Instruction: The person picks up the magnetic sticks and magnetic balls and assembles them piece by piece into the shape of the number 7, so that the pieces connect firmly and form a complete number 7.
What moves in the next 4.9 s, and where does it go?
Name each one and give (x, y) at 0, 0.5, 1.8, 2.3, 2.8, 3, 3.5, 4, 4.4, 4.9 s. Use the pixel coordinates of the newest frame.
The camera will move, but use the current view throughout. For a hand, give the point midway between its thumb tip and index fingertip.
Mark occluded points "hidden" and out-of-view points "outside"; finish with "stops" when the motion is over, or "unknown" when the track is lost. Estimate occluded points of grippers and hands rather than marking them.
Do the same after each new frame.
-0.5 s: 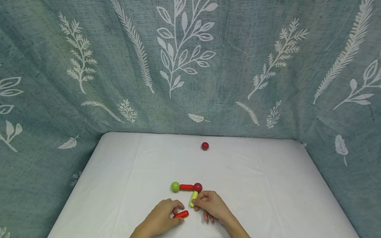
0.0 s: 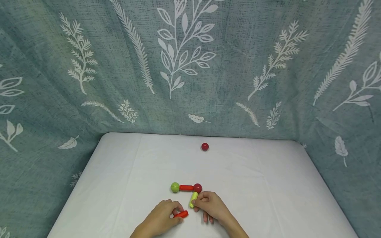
left hand: (188, 214) (189, 214) (187, 212) (185, 214) (182, 204) (183, 206) (187, 212) (185, 213) (188, 213) (191, 212)

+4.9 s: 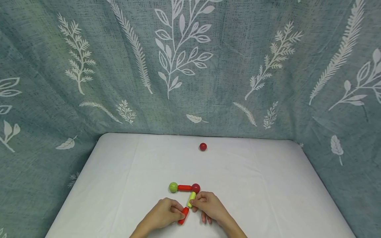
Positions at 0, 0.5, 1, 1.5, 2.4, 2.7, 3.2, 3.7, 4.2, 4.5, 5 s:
red magnetic stick: (183, 216) (185, 215) (186, 215) (186, 214) (190, 211) stops
red magnetic ball: (203, 147) (203, 147) (203, 147) (203, 147) (203, 147) (203, 147) (203, 147) (203, 146) (203, 145) (202, 146) (189, 159)
left hand: (189, 211) (190, 211) (191, 210) (191, 210) (196, 154) (202, 146) (206, 144) (207, 145) (206, 144) (205, 145) (193, 158)

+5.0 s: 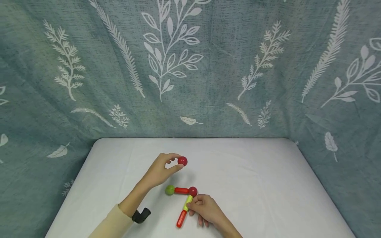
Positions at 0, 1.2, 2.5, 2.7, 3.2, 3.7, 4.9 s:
red magnetic ball: (183, 161) (168, 224) (178, 226) (180, 224) (179, 225) (180, 228) (180, 228)
left hand: (188, 160) (173, 221) (184, 223) (185, 222) (183, 221) (178, 185) (181, 183)

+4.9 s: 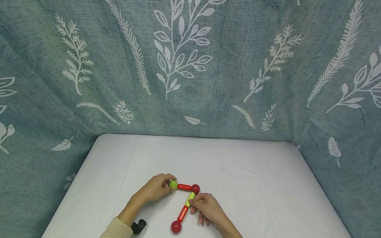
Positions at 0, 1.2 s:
assembly of magnetic balls and sticks: (186, 189) (195, 170)
red magnetic stick: (183, 214) (195, 190)
red magnetic ball: (176, 227) (191, 201)
left hand: (180, 183) (190, 165)
right hand: (194, 200) (204, 178)

